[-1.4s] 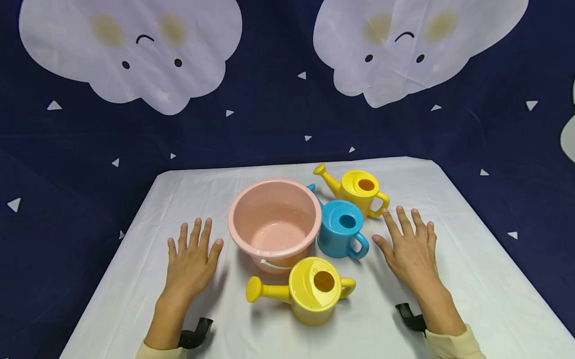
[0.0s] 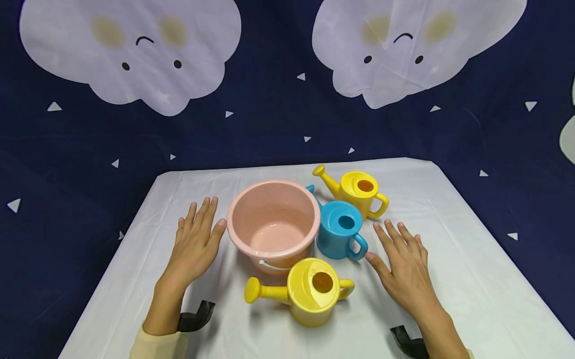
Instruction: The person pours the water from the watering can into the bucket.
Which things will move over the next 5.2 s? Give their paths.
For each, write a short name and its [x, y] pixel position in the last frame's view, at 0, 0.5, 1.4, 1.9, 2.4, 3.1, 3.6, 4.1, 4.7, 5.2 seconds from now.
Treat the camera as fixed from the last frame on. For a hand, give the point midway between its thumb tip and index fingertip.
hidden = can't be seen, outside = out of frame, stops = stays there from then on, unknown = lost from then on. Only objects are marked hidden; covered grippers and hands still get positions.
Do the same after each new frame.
right hand: [372, 239] [367, 246] [358, 263] [351, 273] [344, 284] [339, 288] stops

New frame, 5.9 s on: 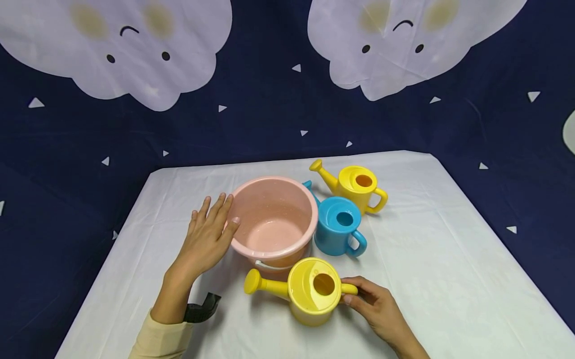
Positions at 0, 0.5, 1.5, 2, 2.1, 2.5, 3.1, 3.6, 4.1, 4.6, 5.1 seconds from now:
yellow plastic watering can: [313, 291] [313, 292] [313, 292] [314, 293] [314, 293] [314, 293] [317, 295] [321, 293] [327, 292] [336, 286] [350, 277]
right hand: [342, 290] [342, 292] [342, 290] [343, 291] [343, 291] [343, 291] [346, 290] [350, 288] [360, 285] [371, 280] [386, 271]

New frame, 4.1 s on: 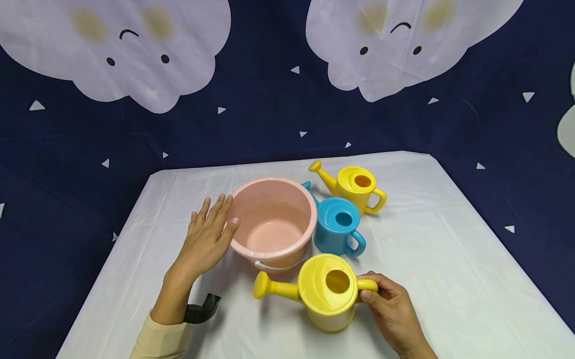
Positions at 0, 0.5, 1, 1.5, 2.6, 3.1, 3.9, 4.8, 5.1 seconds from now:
yellow plastic watering can: [327, 292] [335, 286] [349, 277] [362, 265] [375, 229] [374, 216] [366, 200] [360, 190] [358, 187]
right hand: [359, 285] [370, 280] [385, 271] [401, 259] [414, 221] [414, 208] [405, 189] [396, 177] [392, 174]

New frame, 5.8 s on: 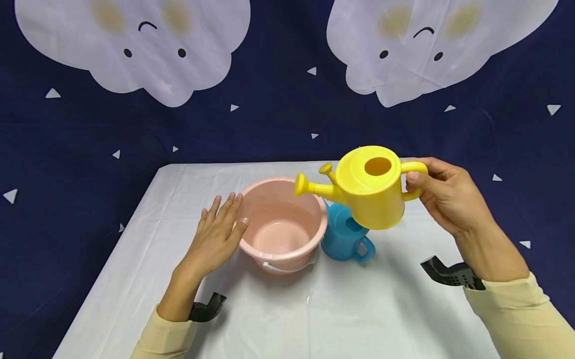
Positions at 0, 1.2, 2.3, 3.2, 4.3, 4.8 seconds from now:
right hand: [406, 173] [399, 167] [388, 160] [384, 157] stops

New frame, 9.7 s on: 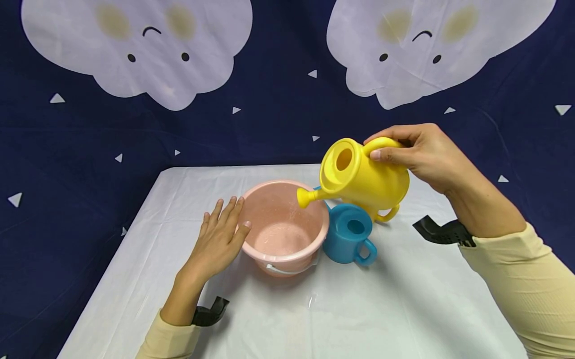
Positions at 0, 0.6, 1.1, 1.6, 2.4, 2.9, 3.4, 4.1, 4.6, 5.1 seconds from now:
yellow plastic watering can: [363, 177] [362, 175] [362, 176] [360, 175] [355, 176] [354, 176] [352, 176] [348, 175] stops
right hand: [370, 149] [368, 148] [366, 149] [363, 148] [359, 148] [357, 148] [353, 148] [347, 149] [344, 149] [342, 150]

